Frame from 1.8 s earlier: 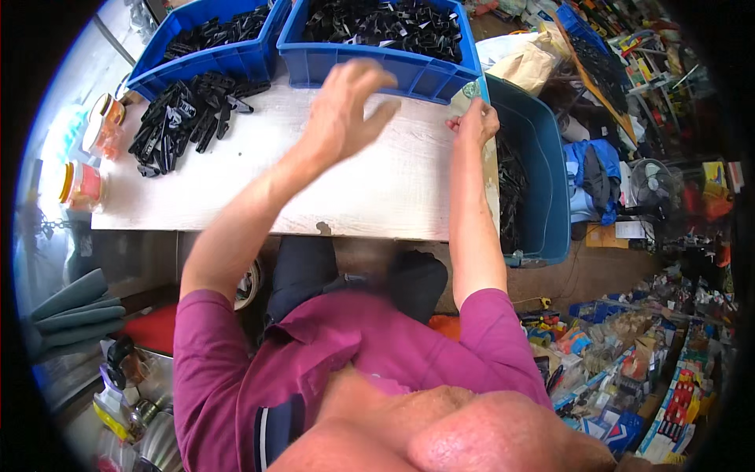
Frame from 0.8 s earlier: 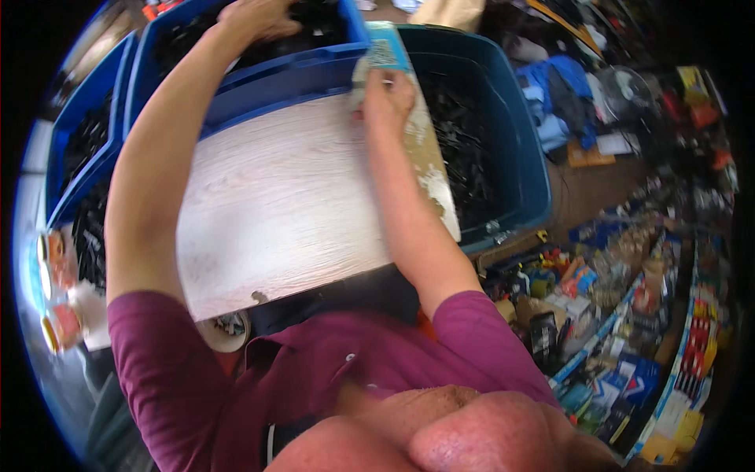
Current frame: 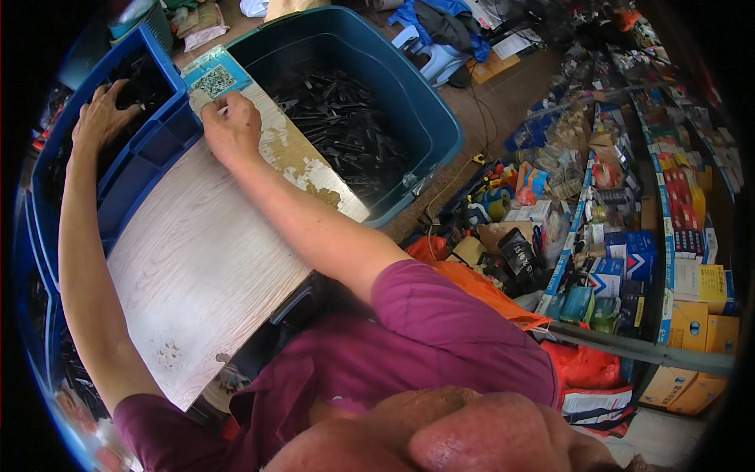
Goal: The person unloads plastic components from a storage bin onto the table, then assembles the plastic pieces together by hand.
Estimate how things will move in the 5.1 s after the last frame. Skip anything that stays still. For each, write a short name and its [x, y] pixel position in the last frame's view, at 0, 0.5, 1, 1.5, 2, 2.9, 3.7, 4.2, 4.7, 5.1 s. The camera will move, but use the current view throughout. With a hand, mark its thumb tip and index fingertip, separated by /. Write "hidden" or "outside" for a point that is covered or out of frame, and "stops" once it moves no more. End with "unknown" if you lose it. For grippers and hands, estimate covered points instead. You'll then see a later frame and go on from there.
handful of black plastic clips: hidden hidden hidden hidden hidden [58, 147] [156, 205] [145, 231] stops
left hand: [130, 109]/[123, 78] [118, 120]/[117, 88] [130, 109]/[127, 86] [132, 111]/[132, 91] [117, 92]/[113, 81] [71, 136]/[66, 123] [157, 215]/[142, 193] [82, 165]/[69, 144] [114, 143]/[105, 117] [113, 168]/[105, 124]

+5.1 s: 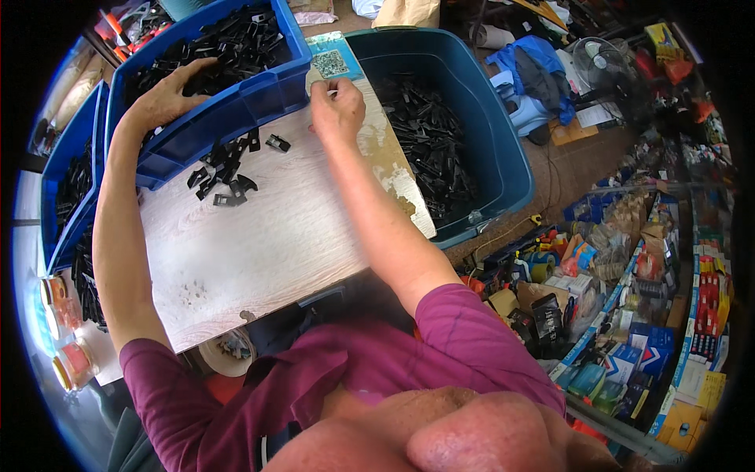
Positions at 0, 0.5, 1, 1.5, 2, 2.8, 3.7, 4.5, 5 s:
handful of black plastic clips: [203, 81] [202, 83] [200, 76] [186, 62] [170, 58] [228, 153] hidden hidden hidden
left hand: [208, 100]/[212, 58] [208, 98]/[210, 64] [204, 87]/[211, 63] [195, 66]/[196, 46] [193, 38]/[186, 23] [249, 167]/[240, 147] [245, 79]/[249, 38] [230, 82]/[234, 52] [228, 73]/[231, 57]
right hand: [319, 85]/[321, 93] [319, 86]/[321, 94] [320, 85]/[322, 93] [318, 84]/[320, 93] [333, 82]/[337, 87] [324, 82]/[325, 87] [324, 85]/[326, 91] stops

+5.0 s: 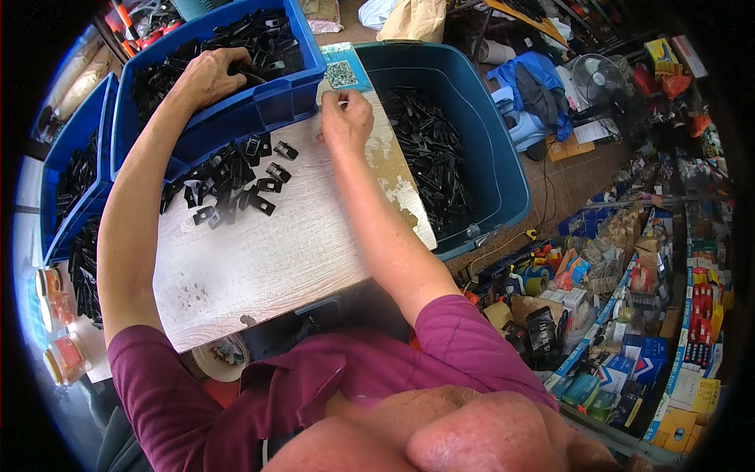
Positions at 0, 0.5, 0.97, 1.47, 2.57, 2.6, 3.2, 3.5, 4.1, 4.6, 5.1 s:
handful of black plastic clips: [238, 68] [238, 92] [238, 117] [240, 147] hidden hidden hidden hidden hidden hidden hidden
handful of black plastic clips: hidden hidden hidden hidden [209, 82] [208, 81] [200, 76] [186, 70] [191, 123] [228, 151] hidden
left hand: [237, 78]/[241, 61] [234, 48]/[238, 40] [214, 74]/[216, 60] [259, 159]/[248, 142] [213, 103]/[208, 66] [212, 103]/[207, 66] [208, 95]/[210, 69] [190, 79]/[189, 60] [202, 114]/[195, 87] [257, 164]/[243, 140] [157, 77]/[142, 50]

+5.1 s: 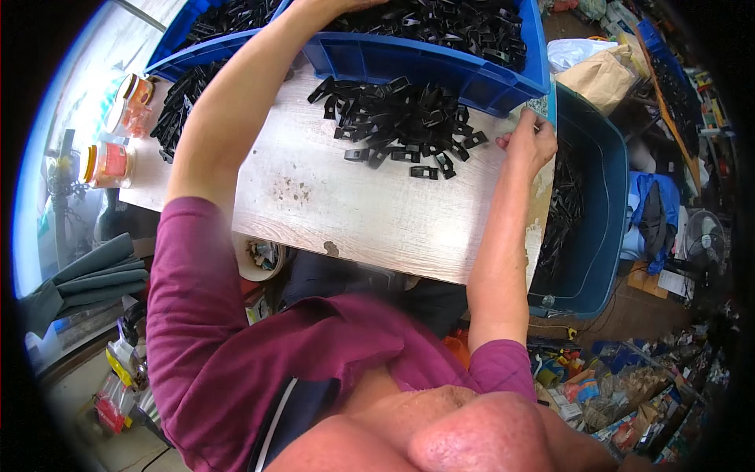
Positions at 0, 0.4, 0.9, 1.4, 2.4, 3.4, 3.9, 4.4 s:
handful of black plastic clips: hidden hidden hidden outside [404, 67] hidden hidden hidden
left hand: outside [394, 2]/outside [404, 4]/outside outside [426, 66]/[431, 44] [442, 43]/[454, 4] [431, 43]/[450, 19] [440, 34]/[458, 13]

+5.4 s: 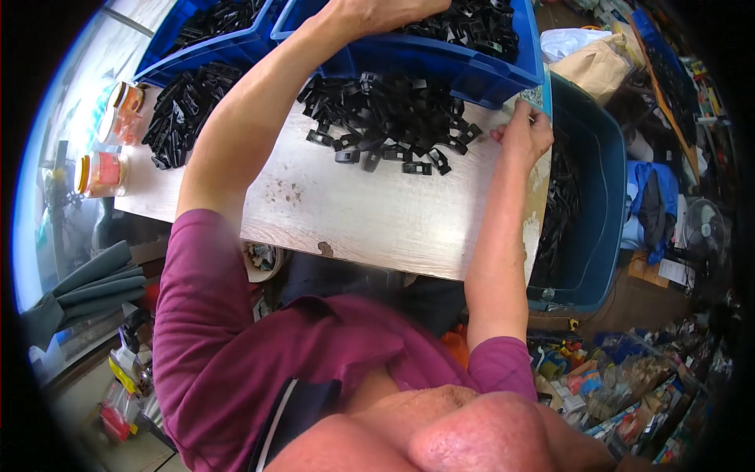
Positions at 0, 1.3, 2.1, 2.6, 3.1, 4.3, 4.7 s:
short black plastic clip: hidden [349, 118] hidden hidden [361, 158] [353, 174] [363, 178]
long black plastic piece: hidden hidden hidden hidden hidden [278, 175] [333, 190]
left hand: outside [333, 110]/[363, 113] [329, 133]/[346, 124] [325, 137]/[346, 124] [345, 152]/[369, 152] [270, 173]/[275, 166] [317, 181]/[328, 185]
right hand: [522, 100]/[515, 107] [522, 97]/[516, 104] [536, 103]/[532, 108] [416, 143]/[418, 140] [359, 161]/[359, 158] [365, 166]/[358, 191] [365, 168]/[360, 186]

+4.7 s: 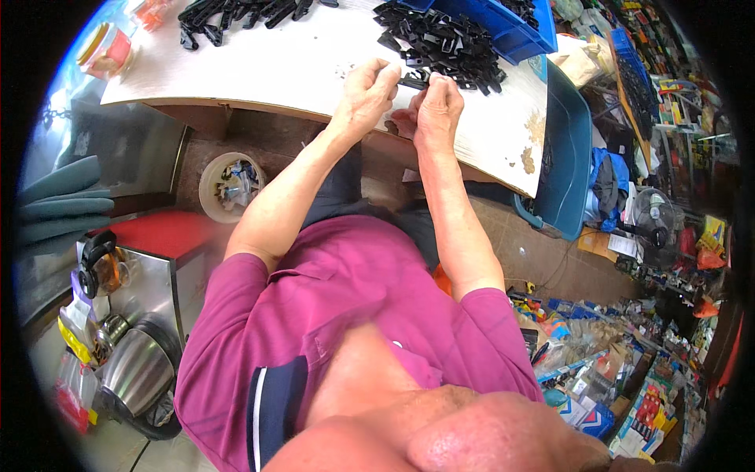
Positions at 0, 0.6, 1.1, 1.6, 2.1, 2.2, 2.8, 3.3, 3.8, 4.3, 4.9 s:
short black plastic clip: [429, 81] [422, 82] [467, 90] hidden hidden hidden hidden hidden hidden hidden hidden
long black plastic piece: [409, 81] [417, 82] [457, 81] hidden hidden hidden hidden hidden hidden hidden hidden
short black plastic clip: hidden hidden hidden hidden [403, 59] [403, 62] [414, 73] [424, 74] [429, 73] [431, 79] [425, 78]
long black plastic piece: hidden hidden hidden hidden hidden hidden hidden hidden [362, 49] [410, 77] [419, 78]
left hand: [400, 69]/[401, 78] [413, 69]/[414, 75] [384, 43]/[391, 33] [383, 38]/[378, 37] [394, 55]/[402, 51] [395, 56]/[405, 53] [385, 43]/[384, 33] [323, 11]/[323, 4] [365, 48]/[351, 40] [400, 64]/[399, 71] [415, 69]/[417, 78]
right hand: [434, 74]/[425, 88] [434, 76]/[425, 91] [481, 90]/[468, 95] [552, 117]/[542, 117] [413, 64]/[409, 63] [412, 65]/[408, 65] [420, 65]/[414, 80] [432, 63]/[424, 82] [436, 62]/[425, 80] [444, 67]/[429, 82] [438, 71]/[428, 88]

